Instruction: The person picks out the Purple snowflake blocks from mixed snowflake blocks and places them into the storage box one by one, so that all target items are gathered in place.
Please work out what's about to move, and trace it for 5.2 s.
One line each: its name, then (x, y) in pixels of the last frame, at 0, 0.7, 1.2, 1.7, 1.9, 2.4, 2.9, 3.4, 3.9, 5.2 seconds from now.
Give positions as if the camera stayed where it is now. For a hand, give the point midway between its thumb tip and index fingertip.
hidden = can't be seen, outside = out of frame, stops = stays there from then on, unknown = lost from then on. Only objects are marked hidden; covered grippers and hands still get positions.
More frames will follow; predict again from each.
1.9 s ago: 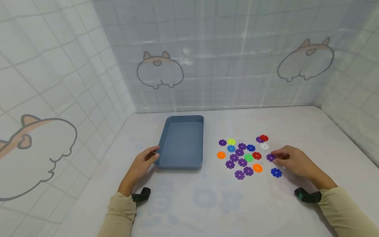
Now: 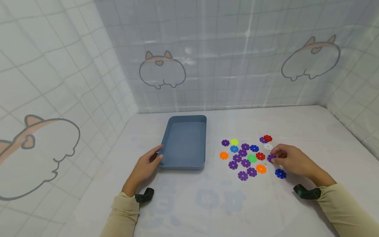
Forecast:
purple snowflake block: (271, 158) (272, 150) (267, 146) (252, 140) (244, 138) (229, 136) (215, 136) (203, 138) (195, 139) (177, 152)
right hand: (267, 159) (267, 150) (261, 146) (247, 141) (239, 139) (225, 136) (211, 136) (198, 138) (191, 139) (173, 152)

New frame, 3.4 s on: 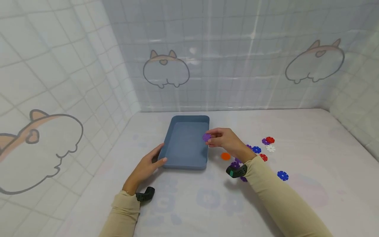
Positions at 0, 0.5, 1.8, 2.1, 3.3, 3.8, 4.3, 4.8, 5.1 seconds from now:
purple snowflake block: (207, 138) (199, 139) (180, 151) (178, 153) (173, 157) stops
right hand: (202, 138) (194, 138) (175, 152) (174, 154) (168, 157) stops

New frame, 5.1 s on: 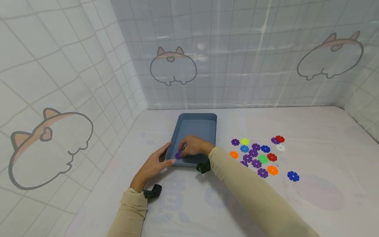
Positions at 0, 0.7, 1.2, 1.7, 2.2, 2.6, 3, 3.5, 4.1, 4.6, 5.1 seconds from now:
right hand: (174, 154) (182, 142) (203, 136) (226, 137) (249, 137) (255, 139) (254, 142) (253, 146) stops

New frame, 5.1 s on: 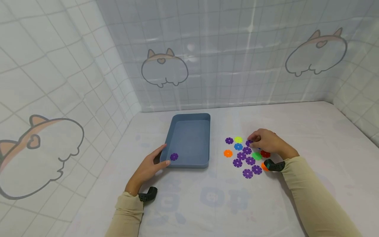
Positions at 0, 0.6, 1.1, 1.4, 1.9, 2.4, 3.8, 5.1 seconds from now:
purple snowflake block: (249, 143) (250, 143) (250, 141) (250, 141) (251, 140) (251, 138) (250, 133) (242, 133)
right hand: (245, 144) (247, 144) (247, 141) (247, 140) (248, 138) (248, 137) (247, 131) (238, 134)

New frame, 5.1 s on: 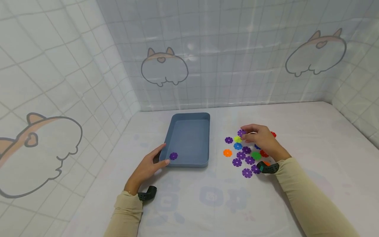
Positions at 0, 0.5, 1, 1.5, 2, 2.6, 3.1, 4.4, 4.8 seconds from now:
purple snowflake block: (242, 133) (235, 132) (224, 132) (210, 134) (203, 136) (199, 136) (194, 138) (185, 142) (182, 144)
right hand: (237, 133) (231, 133) (219, 133) (205, 134) (198, 136) (194, 136) (189, 138) (180, 140) (178, 143)

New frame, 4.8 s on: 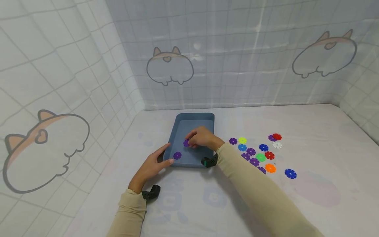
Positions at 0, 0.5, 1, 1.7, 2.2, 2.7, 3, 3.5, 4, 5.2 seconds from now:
purple snowflake block: (187, 144) (185, 145) (183, 146) (182, 147) stops
right hand: (182, 142) (179, 145) (179, 146) (177, 146) (176, 147) (175, 147) (175, 147) (175, 147) (175, 147) (199, 129)

